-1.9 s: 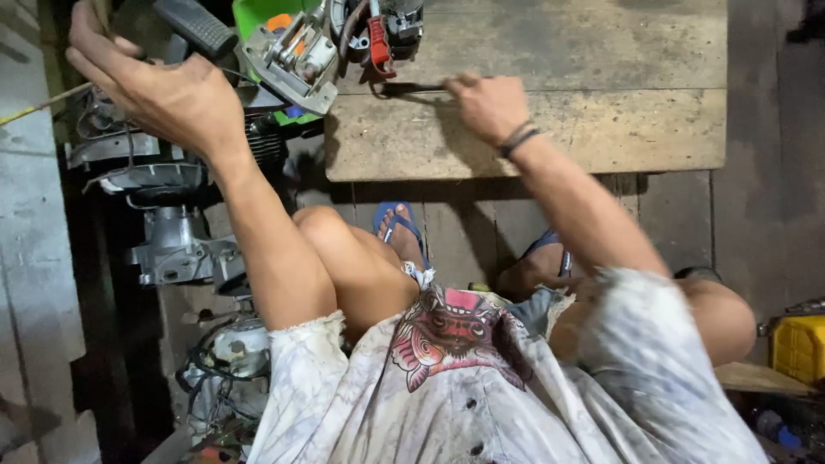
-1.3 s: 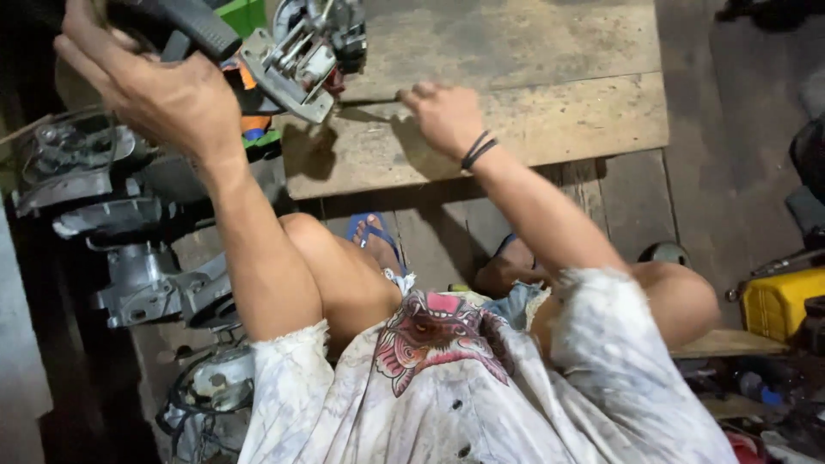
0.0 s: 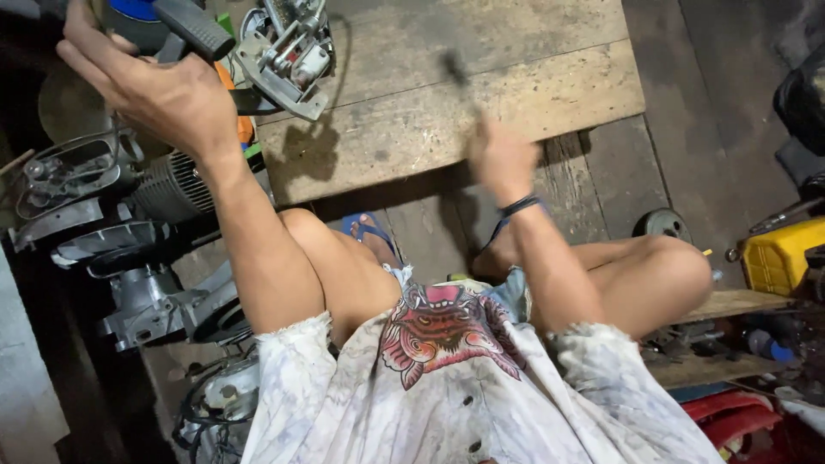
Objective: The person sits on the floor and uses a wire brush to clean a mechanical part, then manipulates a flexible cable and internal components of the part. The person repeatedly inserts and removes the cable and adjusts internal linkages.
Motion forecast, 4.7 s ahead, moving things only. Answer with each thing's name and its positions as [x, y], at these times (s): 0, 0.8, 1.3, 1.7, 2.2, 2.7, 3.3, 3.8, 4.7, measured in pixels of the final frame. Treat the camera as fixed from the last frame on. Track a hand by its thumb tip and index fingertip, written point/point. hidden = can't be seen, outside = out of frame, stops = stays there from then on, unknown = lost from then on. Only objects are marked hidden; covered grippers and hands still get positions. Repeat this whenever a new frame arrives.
metal brake pedal assembly: [255, 62] [212, 77] [271, 50] [307, 48] [338, 30] [404, 21] [439, 20] [434, 17] [429, 11]
small black brush: [464, 90] [341, 177] [370, 175] [463, 102] [574, 70] [611, 75] [582, 106] [548, 111] [573, 66]
flexible sheathed brake cable: hidden [35, 34] [91, 3] outside outside outside outside outside outside
left hand: [147, 57]/outside [96, 99]/[34, 47] [157, 50]/outside [199, 53]/outside outside outside outside outside outside
right hand: [476, 128]/[474, 103] [371, 198]/[364, 181] [400, 201]/[393, 180] [489, 149]/[480, 125] [587, 101]/[583, 91] [629, 106]/[623, 95] [613, 134]/[605, 118] [573, 135]/[569, 123] [570, 106]/[588, 83]

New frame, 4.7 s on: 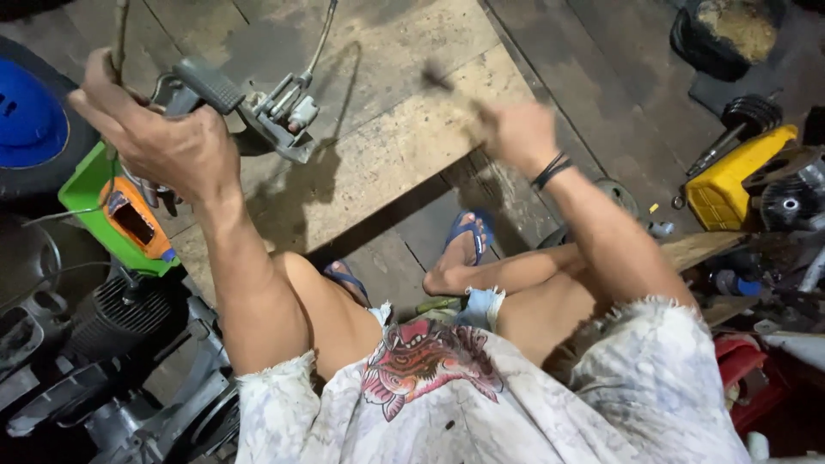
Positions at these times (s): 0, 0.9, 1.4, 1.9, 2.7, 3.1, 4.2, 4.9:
metal brake pedal assembly: [258, 116] [208, 151] [128, 222] [141, 199] [194, 161] [176, 166] [176, 177] [154, 187]
small black brush: [451, 90] [519, 43] [395, 126] [386, 134] [325, 170] [489, 38] [386, 100] [457, 33]
flexible sheathed brake cable: [120, 26] [60, 58] outside outside [40, 75] [16, 78] [0, 113] [19, 19]
left hand: [162, 97]/[118, 64] [113, 165]/[50, 112] outside [22, 229]/outside [96, 106]/[31, 124] [65, 147]/[8, 134] [69, 186]/outside [60, 214]/outside
right hand: [461, 129]/[473, 99] [537, 73]/[541, 64] [442, 155]/[424, 135] [412, 156]/[415, 139] [363, 181]/[360, 173] [496, 70]/[492, 59] [426, 102]/[422, 89] [487, 73]/[485, 61]

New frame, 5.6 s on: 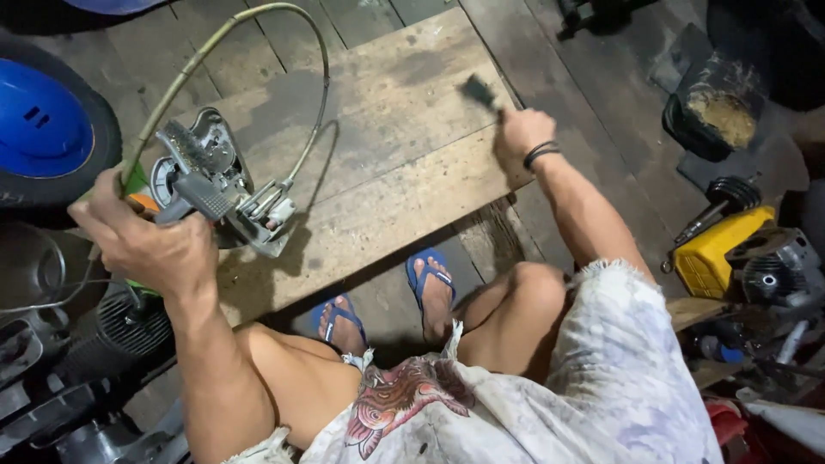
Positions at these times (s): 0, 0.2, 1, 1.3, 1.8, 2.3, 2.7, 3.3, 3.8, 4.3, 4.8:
metal brake pedal assembly: [239, 217] [235, 211] [211, 217] [201, 219] [204, 203] [243, 196] [240, 192] [226, 193] [212, 182] [223, 170] [216, 163]
small black brush: [486, 98] [505, 64] [427, 104] [327, 209] [368, 160] [497, 62] [383, 151] [326, 204] [440, 65] [512, 58] [328, 195]
flexible sheathed brake cable: [251, 13] outside [134, 53] [112, 62] [141, 29] [234, 9] [222, 3] [169, 23] [150, 5] outside [148, 6]
left hand: [155, 190]/[124, 178] [154, 214]/[115, 175] [112, 175]/[78, 188] [104, 231]/[60, 194] [119, 204]/[72, 170] [169, 184]/[137, 154] [160, 188]/[127, 149] [137, 175]/[105, 155] [126, 158]/[84, 143] [133, 142]/[104, 132] [139, 127]/[97, 126]
right hand: [502, 119]/[506, 120] [520, 100]/[523, 91] [454, 133]/[449, 128] [357, 219]/[375, 221] [399, 170]/[400, 165] [517, 102]/[517, 87] [418, 161]/[416, 163] [352, 208]/[361, 210] [464, 97]/[460, 93] [523, 86]/[532, 80] [363, 187]/[369, 193]

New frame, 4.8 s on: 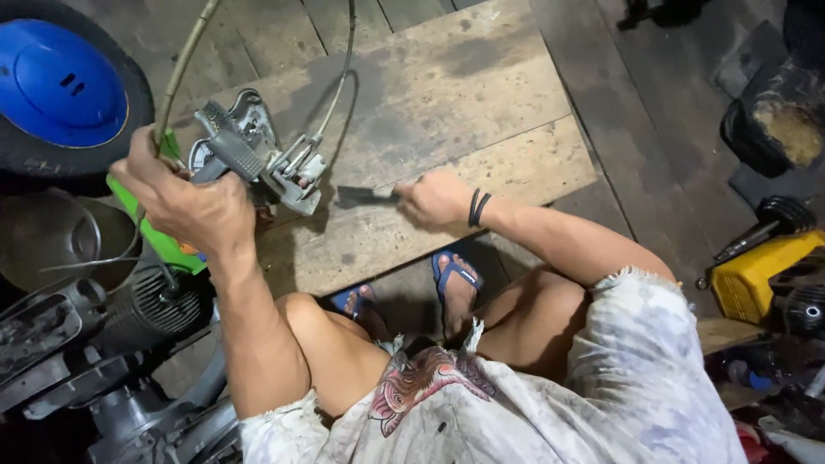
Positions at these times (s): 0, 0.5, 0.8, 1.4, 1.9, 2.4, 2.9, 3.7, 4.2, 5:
metal brake pedal assembly: [268, 174] [262, 182] [262, 184] [248, 186] [260, 180] [255, 179] [261, 176] [264, 197] [264, 215] [148, 326]
small black brush: [367, 197] [485, 50] [486, 79] [393, 123] [345, 156] outside [344, 122] [561, 16] [554, 117] [329, 129]
flexible sheathed brake cable: [210, 8] outside outside outside outside outside outside outside [263, 7] outside
left hand: [194, 135]/[154, 137] [177, 164]/[146, 143] [186, 153]/[143, 145] [145, 167]/[126, 153] [170, 160]/[142, 146] [154, 141]/[135, 147] [175, 153]/[143, 143] [188, 164]/[154, 157] [204, 176]/[149, 179] [11, 361]/outside
right hand: [404, 192]/[409, 197] [513, 90]/[501, 85] [523, 112]/[508, 104] [433, 142]/[425, 139] [380, 168]/[374, 170] [560, 58]/[568, 25] [376, 134]/[374, 137] [574, 48]/[573, 43] [565, 165]/[574, 154] [367, 148]/[367, 133]

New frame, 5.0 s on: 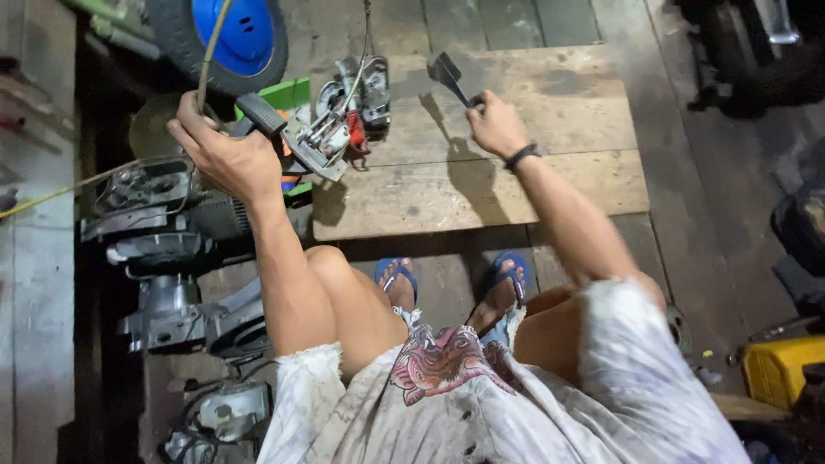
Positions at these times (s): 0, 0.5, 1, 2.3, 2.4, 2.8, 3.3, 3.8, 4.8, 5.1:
metal brake pedal assembly: [297, 144] [278, 160] [323, 151] [455, 160] [442, 159] [375, 165] [385, 171] [433, 176] stops
small black brush: [451, 80] [406, 103] [413, 90] stops
flexible sheathed brake cable: [222, 15] [210, 17] outside [543, 30] [525, 20] outside [464, 21] [524, 59] [530, 55] [531, 55]
left hand: [212, 122]/[199, 94] [216, 130]/[174, 120] [270, 144]/[238, 99] [436, 133]/[441, 76] [417, 133]/[418, 76] [332, 138]/[312, 83] [348, 151]/[340, 91] [403, 148]/[416, 96] [408, 153]/[428, 81] [404, 152]/[420, 84]
right hand: [470, 111]/[471, 103] [404, 126]/[410, 126] [459, 44]/[460, 39] [524, 83]/[527, 81] [516, 75]/[516, 78] [491, 60]/[488, 55] [484, 65]/[482, 60] [440, 105]/[437, 78] [492, 65]/[493, 58] [492, 70]/[493, 59]

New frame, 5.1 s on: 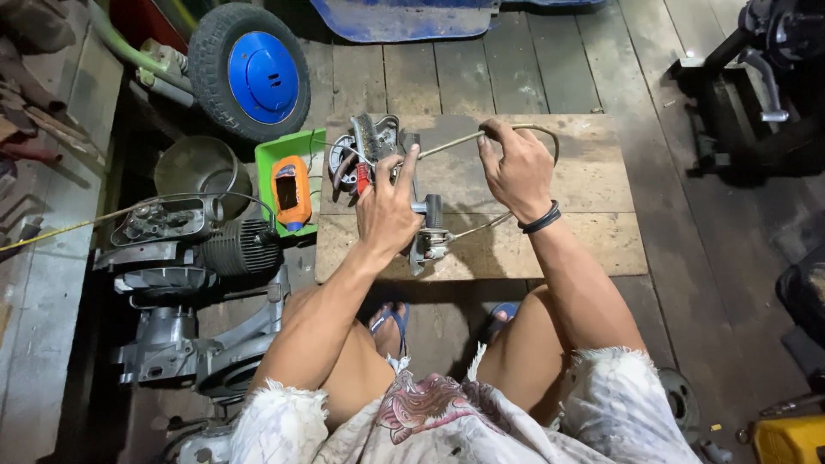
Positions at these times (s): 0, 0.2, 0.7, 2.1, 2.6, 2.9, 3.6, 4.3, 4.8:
metal brake pedal assembly: [427, 235] [424, 233] [423, 232] [428, 230] [430, 229] [429, 229] [433, 231] [412, 211] [381, 168]
flexible sheathed brake cable: [518, 126] [520, 126] [501, 135] [549, 147] [556, 141] [551, 147] [578, 181] [585, 156] [578, 122]
left hand: [398, 207]/[414, 148] [396, 204]/[412, 143] [396, 203]/[416, 158] [411, 193]/[421, 166] [403, 196]/[421, 162] [414, 202]/[422, 170] [423, 202]/[426, 164] [397, 191]/[398, 161] [345, 150]/[348, 150]
right hand: [482, 138]/[483, 128] [485, 138]/[490, 127] [482, 143]/[497, 133] [454, 168]/[455, 163] [456, 174]/[472, 169] [449, 179]/[463, 177] [465, 158]/[474, 165] [493, 161]/[493, 154] [470, 181]/[478, 188]

